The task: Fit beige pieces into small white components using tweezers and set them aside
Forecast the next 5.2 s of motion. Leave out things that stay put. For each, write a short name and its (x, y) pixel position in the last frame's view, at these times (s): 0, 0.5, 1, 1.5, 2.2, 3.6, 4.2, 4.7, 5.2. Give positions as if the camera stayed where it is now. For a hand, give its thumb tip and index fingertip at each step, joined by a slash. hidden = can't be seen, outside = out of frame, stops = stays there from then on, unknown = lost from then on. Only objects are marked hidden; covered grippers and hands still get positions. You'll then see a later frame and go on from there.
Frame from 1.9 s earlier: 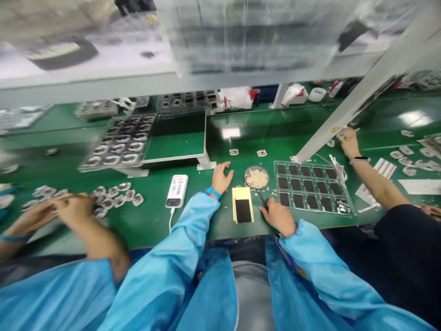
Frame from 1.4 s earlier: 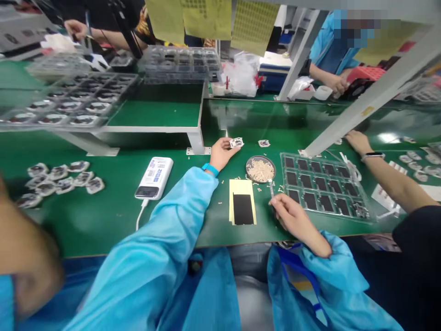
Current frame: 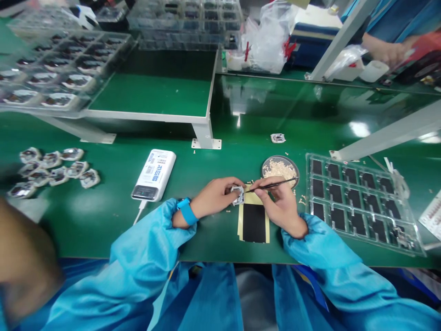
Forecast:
black tweezers: (271, 185) (269, 188) (268, 189) (281, 191) (277, 190) (275, 192) outside (419, 230) (349, 192)
left hand: (239, 193)/(246, 189) (239, 192)/(245, 189) (239, 194)/(246, 188) (247, 191)/(255, 184) (243, 187)/(249, 176) (240, 186)/(249, 175) (247, 191)/(239, 182) (247, 192)/(242, 185) (250, 193)/(246, 193)
right hand: (258, 191)/(263, 185) (254, 193)/(256, 187) (254, 194)/(257, 188) (263, 195)/(271, 190) (261, 196)/(266, 188) (263, 194)/(268, 189) (431, 201)/(400, 199) (397, 233)/(409, 236) (326, 191)/(327, 192)

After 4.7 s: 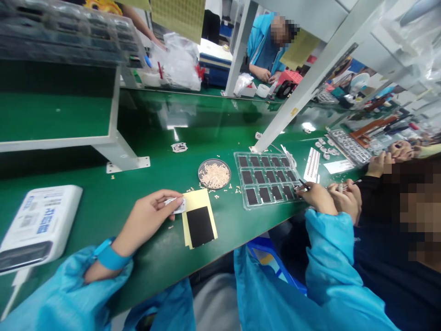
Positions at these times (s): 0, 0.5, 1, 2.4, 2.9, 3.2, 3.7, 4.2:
black tweezers: (303, 186) (254, 174) (192, 176) (197, 180) (194, 181) (196, 183) (195, 183) (192, 185)
small white square component: (176, 204) (177, 209) (177, 211) (177, 192) stops
small silvery insert: hidden (245, 179) (183, 191) hidden hidden hidden hidden hidden
left hand: (184, 201)/(181, 197) (186, 201)/(185, 203) (179, 195)/(184, 201) (179, 198)/(178, 183) (181, 201)/(178, 183) (180, 202)/(177, 184) (168, 193)/(176, 185) (181, 199)/(180, 186)
right hand: (297, 192)/(303, 191) (244, 178)/(248, 179) (181, 182)/(174, 180) (183, 190)/(192, 198) (181, 195)/(183, 187) (181, 195)/(183, 187) (179, 194)/(184, 188) (177, 197)/(180, 192)

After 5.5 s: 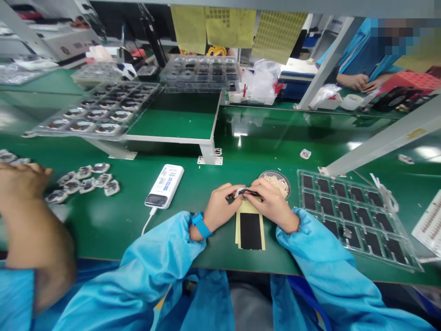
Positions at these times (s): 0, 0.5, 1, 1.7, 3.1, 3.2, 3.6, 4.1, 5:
black tweezers: (254, 194) (283, 178) (264, 191) (258, 197) (263, 197) (263, 197) (264, 198) (264, 195) (354, 234)
small white square component: (218, 152) hidden hidden (235, 202) (234, 201) (234, 202) (234, 201) (233, 199) (238, 202)
left hand: (240, 195)/(246, 188) (244, 149)/(239, 142) (242, 149)/(236, 145) (238, 210)/(245, 194) (240, 201)/(242, 198) (240, 201)/(242, 198) (241, 201)/(242, 197) (240, 197)/(241, 190) (245, 204)/(241, 192)
right hand: (248, 196)/(245, 191) (277, 176)/(277, 178) (258, 195)/(258, 195) (249, 203)/(250, 202) (253, 201)/(251, 199) (253, 201)/(251, 199) (253, 202)/(252, 199) (253, 200)/(254, 197) (342, 232)/(353, 240)

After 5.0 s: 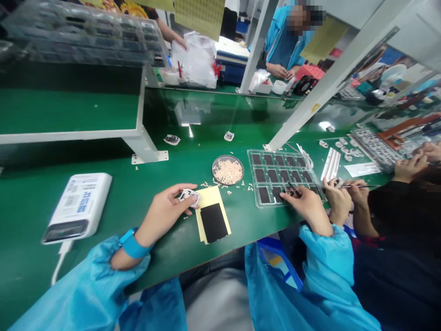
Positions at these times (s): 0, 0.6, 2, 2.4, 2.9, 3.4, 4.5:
black tweezers: (292, 192) (233, 175) (206, 186) (208, 182) stops
small white square component: (189, 197) (194, 202) (191, 191) (193, 189) stops
left hand: (201, 197)/(197, 185) (197, 191)/(197, 195) (182, 185)/(192, 181) (196, 196)/(196, 180) (196, 196)/(195, 179) (195, 196)/(194, 180) (195, 193)/(199, 185)
right hand: (285, 193)/(292, 196) (226, 184)/(232, 183) (195, 193)/(206, 203) (197, 190)/(208, 201) (196, 189)/(200, 181) (195, 189)/(198, 180) (191, 190)/(201, 193)

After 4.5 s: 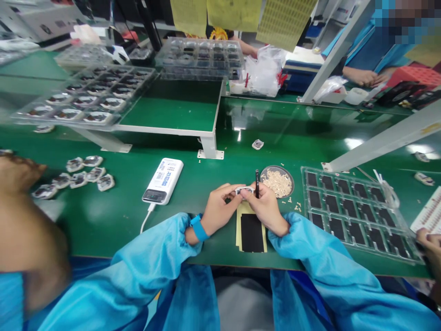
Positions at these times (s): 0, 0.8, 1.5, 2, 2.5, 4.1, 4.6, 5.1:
black tweezers: (257, 185) (256, 193) (261, 189) (292, 173) (297, 182) hidden (292, 224) (288, 217)
small white square component: (258, 144) (258, 144) (258, 144) (250, 144) (250, 170) (231, 193) (226, 179) (230, 194)
clear tray of black rectangular panels: (354, 212) (354, 212) (354, 212) (354, 212) (354, 212) (354, 212) (354, 212) (376, 220)
left hand: (244, 195)/(247, 188) (240, 193)/(246, 185) (240, 187)/(245, 178) (252, 149)/(246, 134) (250, 172)/(248, 160) (236, 188)/(240, 184) (229, 175)/(229, 166) (247, 193)/(248, 185)
right hand: (241, 192)/(248, 196) (249, 195)/(246, 191) (256, 189)/(255, 188) (284, 176)/(283, 177) (288, 179)/(279, 186) unknown

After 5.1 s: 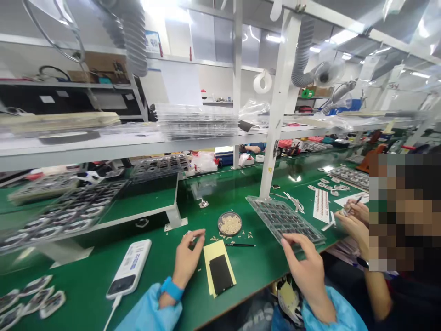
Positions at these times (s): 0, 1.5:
clear tray of black rectangular panels: (284, 220) (282, 229)
left hand: (206, 238)/(208, 234) (261, 231)/(260, 236)
right hand: (284, 245)/(284, 241) (289, 295)/(289, 296)

